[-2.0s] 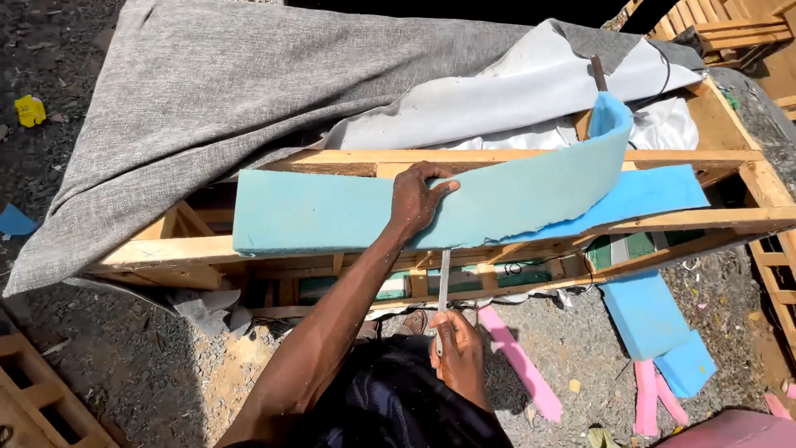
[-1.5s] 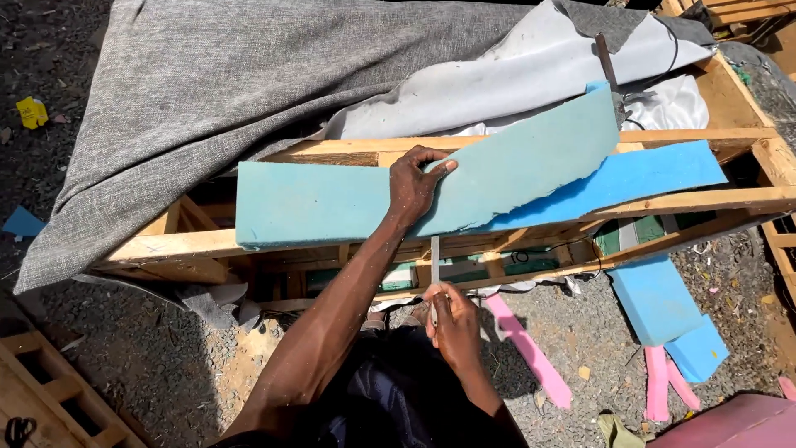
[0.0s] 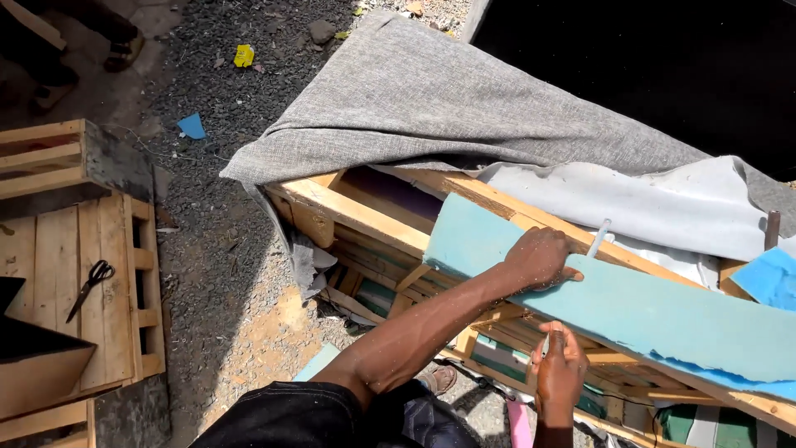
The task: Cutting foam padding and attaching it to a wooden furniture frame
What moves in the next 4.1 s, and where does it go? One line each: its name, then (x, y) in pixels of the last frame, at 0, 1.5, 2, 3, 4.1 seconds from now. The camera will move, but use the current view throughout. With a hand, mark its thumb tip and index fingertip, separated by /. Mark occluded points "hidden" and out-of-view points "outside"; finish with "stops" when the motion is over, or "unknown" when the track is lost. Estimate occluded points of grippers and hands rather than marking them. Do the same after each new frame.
long blue-green foam strip: (634, 305) (632, 248) (668, 305) (675, 292) (611, 193)
long blue-green foam strip: (734, 377) (687, 333) (783, 377) (751, 352) (698, 312)
long-bladed knife: (552, 326) (487, 340) (531, 341) (508, 306) (467, 306)
left hand: (583, 276)/(565, 257) (584, 235)/(577, 228) (562, 252)/(553, 237) (564, 237)/(559, 234) (536, 193)/(527, 192)
right hand: (558, 325)/(537, 332) (480, 367)/(462, 375) (522, 360)/(503, 366) (504, 322)/(487, 330) (458, 308)/(444, 319)

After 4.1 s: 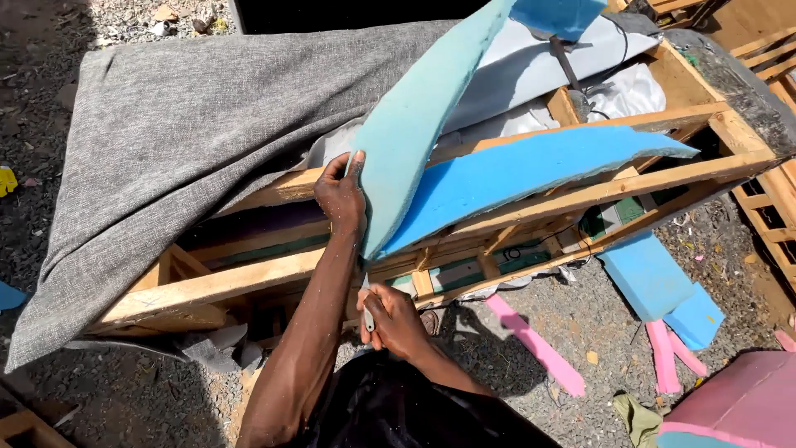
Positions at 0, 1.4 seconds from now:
long blue-green foam strip: (417, 112) (321, 139)
long-bladed knife: (367, 292) (482, 315)
left hand: (359, 152)/(354, 154) (245, 177)/(214, 155)
right hand: (360, 301)/(357, 317) (510, 369)/(503, 381)

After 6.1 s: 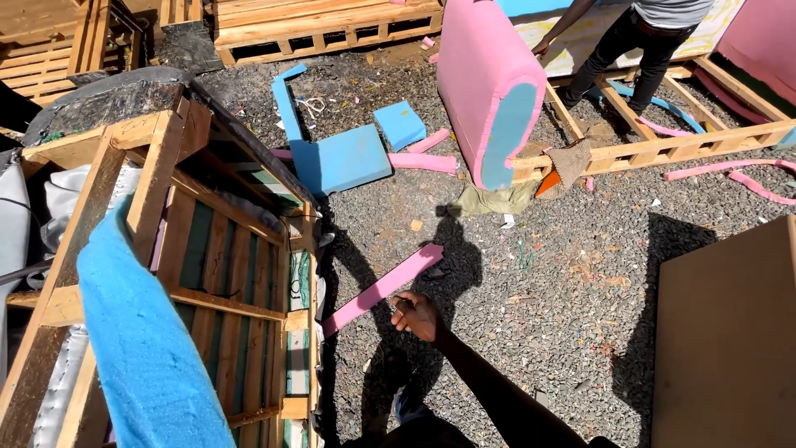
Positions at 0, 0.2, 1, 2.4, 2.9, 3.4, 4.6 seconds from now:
long blue-green foam strip: hidden (157, 378) outside outside stops
right hand: (393, 302)/(390, 303) (362, 334)/(360, 342) (113, 369)/(141, 347) (313, 345)/(306, 353) outside outside (47, 293)/(65, 301)

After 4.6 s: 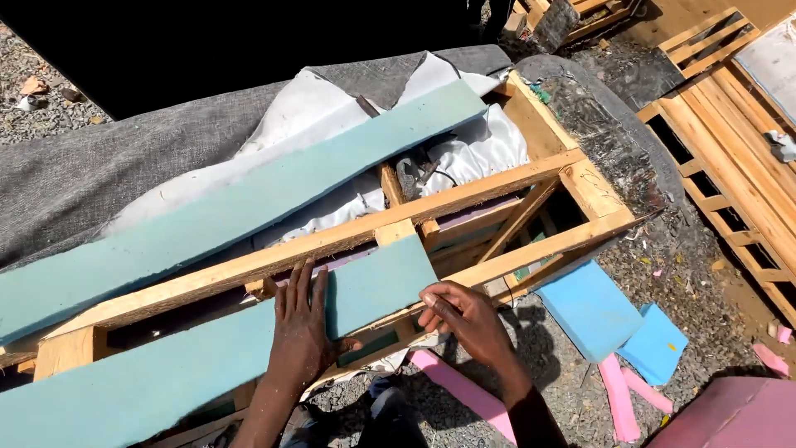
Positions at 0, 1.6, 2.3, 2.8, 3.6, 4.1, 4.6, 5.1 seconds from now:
long blue-green foam strip: (187, 367) (140, 399) (308, 339) (471, 278) (447, 282) (496, 268) (542, 257) (517, 259)
metal hammer: (404, 159) (632, 223) outside (773, 398) (737, 362) outside outside (755, 188)
left hand: (367, 342)/(323, 269) (368, 331)/(337, 279) (474, 291)/(444, 235) (584, 257)/(562, 205) (620, 237)/(596, 196) (628, 237)/(608, 189) (654, 210)/(624, 183) (646, 214)/(611, 180)
right hand: (428, 300)/(417, 298) (661, 204)/(641, 183) (620, 436)/(620, 408) (734, 364)/(725, 348) (707, 389)/(692, 363) outside/(736, 342) outside (753, 220)/(739, 191)

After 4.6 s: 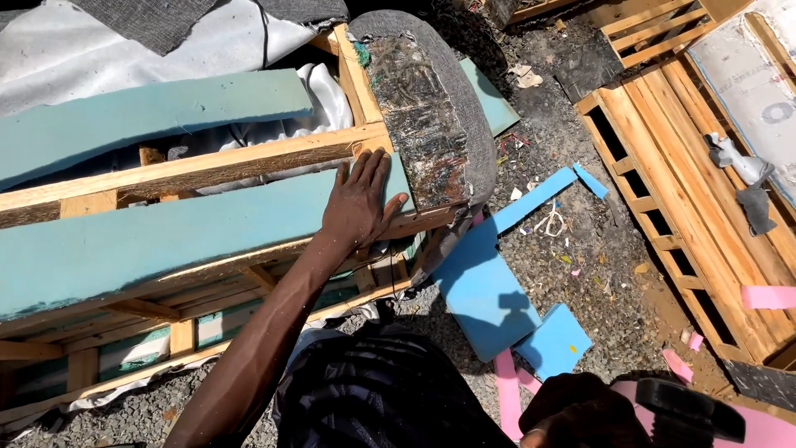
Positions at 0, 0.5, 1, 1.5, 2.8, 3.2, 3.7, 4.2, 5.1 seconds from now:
long blue-green foam strip: (187, 243) (168, 243) (169, 243) (156, 241) (165, 241) (167, 238) (141, 249) (55, 254) outside
metal hammer: (678, 417) (441, 173) (467, 94) (451, 135) (449, 214) (507, 183) (442, 225) (407, 238) outside
left hand: (406, 196)/(389, 162) (406, 202)/(380, 158) (407, 206)/(375, 161) (404, 202)/(372, 161) (386, 213)/(398, 183) (386, 213)/(399, 184) (387, 208)/(396, 178) (199, 277)/(157, 188) (18, 321)/outside
right hand: (598, 435)/(550, 405) (455, 215)/(453, 178) (483, 162)/(490, 107) (463, 185)/(469, 143) (480, 269)/(469, 228) (516, 254)/(533, 214) (461, 262)/(460, 228) (423, 285)/(430, 245) outside

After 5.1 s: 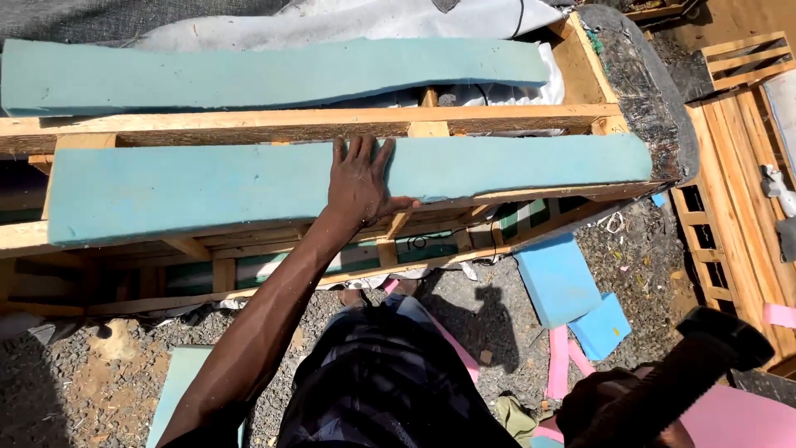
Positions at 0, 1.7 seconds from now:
long blue-green foam strip: (342, 180) (355, 167)
metal hammer: (678, 380) outside
left hand: (421, 207)/(392, 143) (482, 203)/(472, 147)
right hand: (555, 354)/(552, 322) (575, 411)/(552, 371)

